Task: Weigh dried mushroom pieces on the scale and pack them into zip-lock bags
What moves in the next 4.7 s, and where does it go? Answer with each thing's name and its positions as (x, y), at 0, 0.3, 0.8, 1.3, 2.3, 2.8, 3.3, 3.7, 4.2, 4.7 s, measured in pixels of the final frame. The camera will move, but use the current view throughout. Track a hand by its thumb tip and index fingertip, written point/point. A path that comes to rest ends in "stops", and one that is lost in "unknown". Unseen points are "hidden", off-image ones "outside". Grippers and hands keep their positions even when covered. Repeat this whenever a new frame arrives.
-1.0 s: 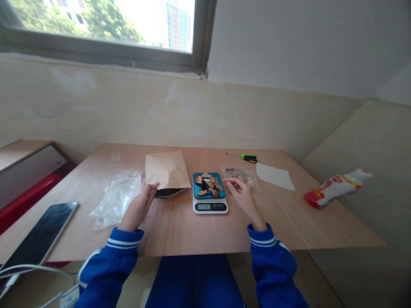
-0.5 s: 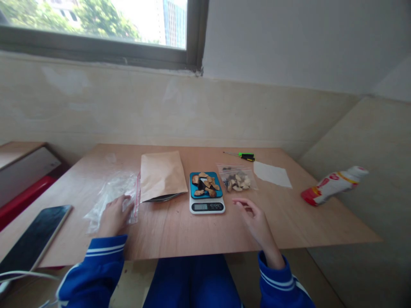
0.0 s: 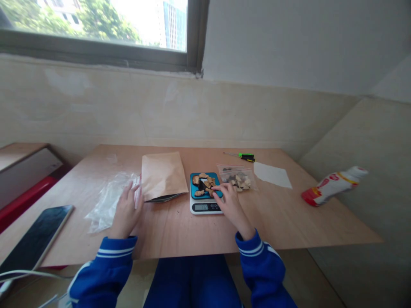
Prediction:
clear zip-lock bag: hidden hidden hidden hidden (146, 183) (181, 193) (179, 188) (184, 189) (190, 188) (188, 190)
bunch of dried mushroom pieces: (205, 184) (205, 184) (205, 184) (205, 184) (205, 184) (205, 184) (205, 184) (206, 181) (209, 172) (188, 193)
left hand: (143, 197)/(141, 187) (157, 195)/(162, 187) (151, 180)/(154, 174) (157, 201)/(159, 195) (149, 199)/(149, 195) (181, 211)/(185, 209) (174, 194)/(173, 193) (179, 188)/(176, 192) (186, 187)/(185, 186) (183, 190)/(181, 195)
right hand: (215, 193)/(211, 189) (199, 193)/(198, 191) (173, 191)/(168, 183) (167, 251)/(158, 252) (187, 217)/(181, 209) (189, 203)/(188, 203) (205, 192)/(208, 177) (210, 187)/(207, 179) (214, 169)/(208, 169) (196, 166)/(189, 166)

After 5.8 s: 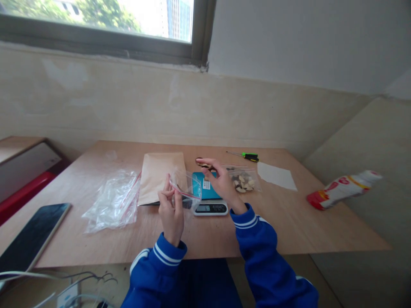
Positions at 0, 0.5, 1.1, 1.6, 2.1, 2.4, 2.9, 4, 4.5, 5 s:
clear zip-lock bag: (185, 192) (182, 188) (187, 189) (200, 194) (202, 208) (202, 209) (208, 203) (201, 203) (204, 204) (200, 209)
bunch of dried mushroom pieces: (186, 200) (182, 188) (188, 188) (202, 206) (209, 223) (209, 225) (213, 213) (206, 215) (208, 216) (206, 223)
left hand: (178, 192)/(176, 196) (174, 191)/(172, 196) (178, 194)/(175, 199) (186, 201)/(186, 194) (177, 189)/(183, 193) (176, 189)/(182, 195) (184, 191)/(183, 192) (179, 192)/(179, 193) (189, 194)/(188, 193) (197, 199)/(196, 197)
right hand: (202, 170)/(197, 162) (209, 170)/(205, 165) (201, 174)/(198, 162) (208, 197)/(203, 183) (221, 203)/(218, 197) (229, 195)/(216, 200) (231, 194)/(228, 195) (220, 197)/(219, 200) (218, 195)/(217, 187) (201, 195)/(201, 197)

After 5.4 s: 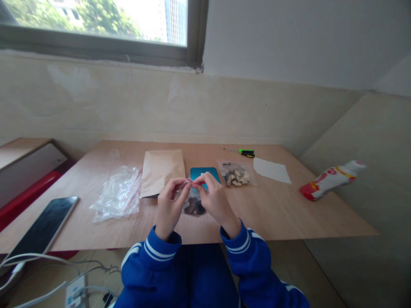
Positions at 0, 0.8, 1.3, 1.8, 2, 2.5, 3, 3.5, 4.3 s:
clear zip-lock bag: (193, 200) (192, 198) (190, 196) (192, 196) (190, 195) (190, 194) (205, 193) (200, 204) (241, 179)
bunch of dried mushroom pieces: (193, 205) (192, 203) (191, 201) (194, 200) (193, 201) (193, 200) (211, 199) (202, 210) (244, 182)
left hand: (190, 186)/(189, 184) (188, 187)/(188, 187) (182, 183)/(182, 185) (179, 182)/(179, 186) (176, 180)/(175, 186) (164, 179)/(169, 187) (163, 177)/(173, 179) (176, 177)/(177, 186) (160, 193)/(163, 186)
right hand: (195, 183)/(193, 187) (192, 184)/(191, 190) (190, 185)/(189, 189) (199, 185)/(195, 191) (200, 187)/(195, 189) (208, 187)/(204, 194) (226, 186)/(223, 194) (226, 198)/(217, 198) (251, 173)/(253, 174)

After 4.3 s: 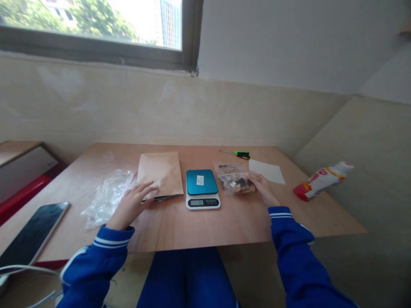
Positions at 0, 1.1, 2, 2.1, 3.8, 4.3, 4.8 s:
brown kraft paper pouch: (159, 174) (159, 169) (164, 170) (163, 170) (167, 166) (165, 171) (165, 170)
bunch of dried mushroom pieces: hidden hidden (163, 169) (163, 167) (194, 172) stops
left hand: (155, 198)/(159, 190) (158, 182)/(162, 174) (157, 167)/(159, 164) (157, 165)/(159, 163) (161, 171)/(164, 166) (163, 190)/(172, 178) (162, 186)/(169, 177)
right hand: (247, 175)/(249, 176) (167, 184)/(162, 181) (164, 175)/(163, 174) (165, 173)/(164, 171) (193, 181)/(180, 181) (161, 182)/(149, 178) (170, 183)/(164, 186)

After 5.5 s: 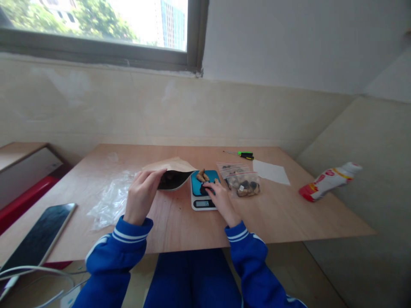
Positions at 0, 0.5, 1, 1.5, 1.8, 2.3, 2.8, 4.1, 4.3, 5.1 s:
left hand: (160, 178)/(166, 170) (162, 194)/(170, 184) (162, 196)/(170, 187) (155, 181)/(161, 174) (154, 181)/(160, 175) (154, 182)/(159, 175) (154, 182)/(159, 176) (147, 196)/(150, 192) (132, 198)/(129, 191) (135, 189)/(134, 187)
right hand: (207, 188)/(202, 186) (170, 193)/(162, 187) unknown

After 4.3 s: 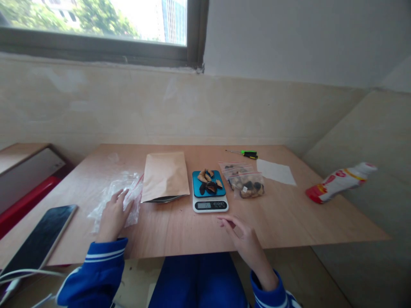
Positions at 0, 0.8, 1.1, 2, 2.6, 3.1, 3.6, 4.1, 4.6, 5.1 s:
clear zip-lock bag: hidden (135, 195) (185, 187) (182, 187) (188, 192) (187, 186) (194, 186) (188, 186) (186, 186) (183, 186)
bunch of dried mushroom pieces: (209, 181) (209, 181) (209, 181) (209, 181) (209, 181) (208, 182) (208, 174) (204, 179) (210, 171) (182, 186)
left hand: (132, 200)/(130, 192) (134, 192)/(133, 190) (188, 208)/(186, 212) (191, 212)/(190, 220) (176, 197)/(180, 198) (177, 182)/(178, 188) (183, 180)/(185, 184) (177, 180)/(177, 187) (175, 180)/(175, 186) (172, 177)/(173, 185)
right hand: (224, 222)/(218, 220) (199, 222)/(192, 221) (189, 201)/(184, 196) (196, 206)/(191, 206) (207, 188)/(209, 177) (211, 184)/(209, 178) (211, 166)/(208, 161) (199, 180)/(198, 170) (203, 171)/(203, 164) (196, 170)/(189, 165)

